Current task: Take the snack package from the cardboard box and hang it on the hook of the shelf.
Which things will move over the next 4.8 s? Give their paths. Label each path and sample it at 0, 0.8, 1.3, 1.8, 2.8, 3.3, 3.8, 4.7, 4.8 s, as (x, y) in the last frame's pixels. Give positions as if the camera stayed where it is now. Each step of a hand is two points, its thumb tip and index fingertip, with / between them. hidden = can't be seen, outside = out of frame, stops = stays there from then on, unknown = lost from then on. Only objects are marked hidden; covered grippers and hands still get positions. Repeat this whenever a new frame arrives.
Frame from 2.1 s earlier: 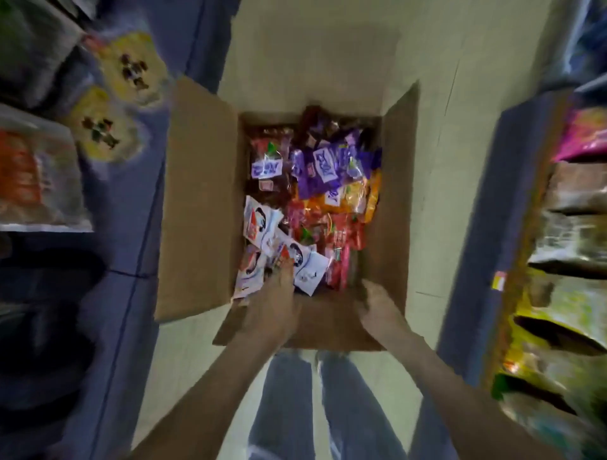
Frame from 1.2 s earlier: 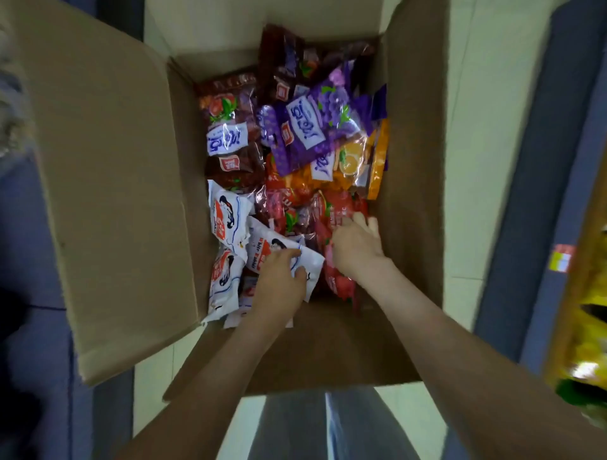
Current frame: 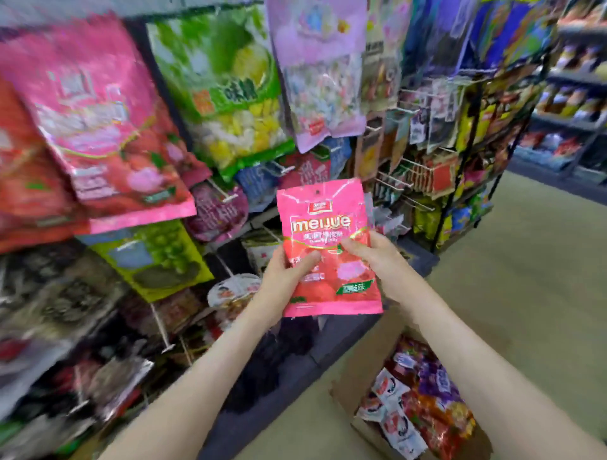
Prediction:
pink Meijue lychee gummy bag: (328, 248) outside outside outside outside outside stops
left hand: (322, 255)/(310, 247) outside outside outside outside (298, 260)/(294, 228) (456, 359)/(449, 353) (424, 405)/(424, 408) (427, 401)/(431, 407)
right hand: (336, 241)/(335, 234) outside/(6, 129) outside outside (14, 172)/outside (310, 250)/(308, 219) (489, 378)/(485, 372) (459, 398)/(460, 400) (458, 392)/(457, 393)

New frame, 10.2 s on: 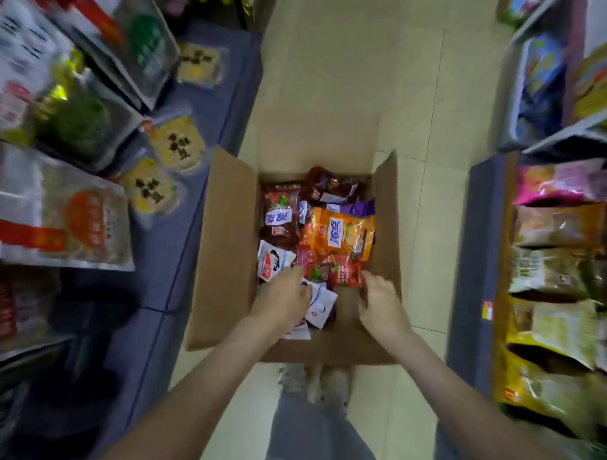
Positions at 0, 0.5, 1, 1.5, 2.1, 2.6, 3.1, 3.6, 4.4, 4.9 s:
orange citrus candy bag: (339, 233) (337, 232) (337, 267) (169, 377) hidden hidden hidden hidden hidden hidden
left hand: (308, 280)/(302, 272) (317, 276)/(317, 272) (312, 293)/(317, 296) outside/(229, 376) unknown
right hand: (362, 298)/(363, 268) (336, 250)/(340, 214) (340, 277)/(346, 269) outside/(228, 343) unknown

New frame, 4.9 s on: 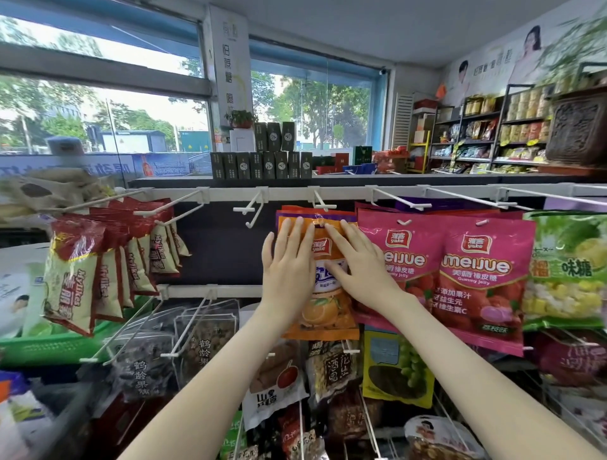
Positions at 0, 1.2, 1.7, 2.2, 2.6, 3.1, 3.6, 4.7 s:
orange citrus candy bag: (320, 280) hidden hidden hidden hidden hidden hidden (338, 283)
dark brown plum candy bag: outside outside outside outside outside outside outside (289, 320)
left hand: (310, 251)/(306, 225) outside outside outside outside outside outside (275, 274)/(283, 278)
right hand: (325, 258)/(327, 220) outside outside outside outside outside outside (313, 261)/(313, 263)

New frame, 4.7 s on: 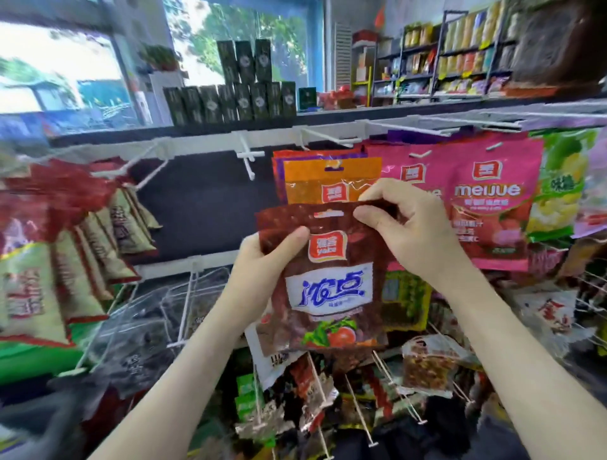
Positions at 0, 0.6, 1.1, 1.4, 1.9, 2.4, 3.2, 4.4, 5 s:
dark brown plum candy bag: (324, 279) (258, 238) (249, 236) (245, 228) (242, 217) (241, 206) hidden hidden hidden
left hand: (307, 230)/(314, 233) (236, 180)/(245, 187) (224, 182)/(231, 191) (222, 172)/(230, 183) (221, 170)/(226, 178) (254, 243)/(245, 207) outside outside outside
right hand: (354, 207)/(356, 209) (274, 165)/(280, 169) (261, 171)/(268, 155) (249, 208)/(255, 178) (246, 213)/(248, 166) (269, 234)/(258, 199) outside outside outside

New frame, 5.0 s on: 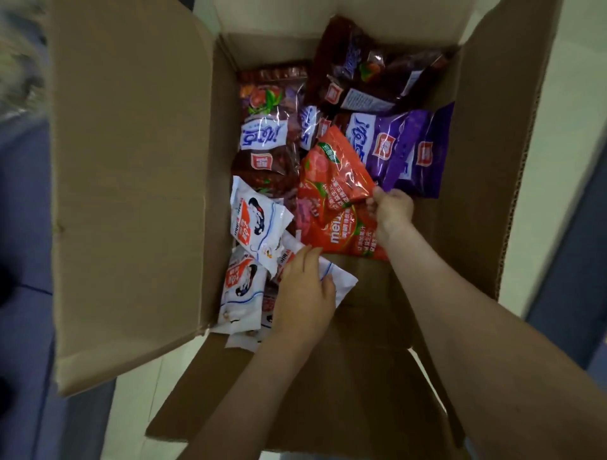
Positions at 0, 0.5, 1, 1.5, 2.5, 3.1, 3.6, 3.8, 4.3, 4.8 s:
red Meijue strawberry gummy bag: (334, 175) (397, 183) hidden hidden hidden hidden hidden hidden hidden hidden
left hand: (326, 269)/(319, 241) (314, 290)/(325, 312) unknown
right hand: (374, 191)/(371, 193) (420, 197)/(405, 197) unknown

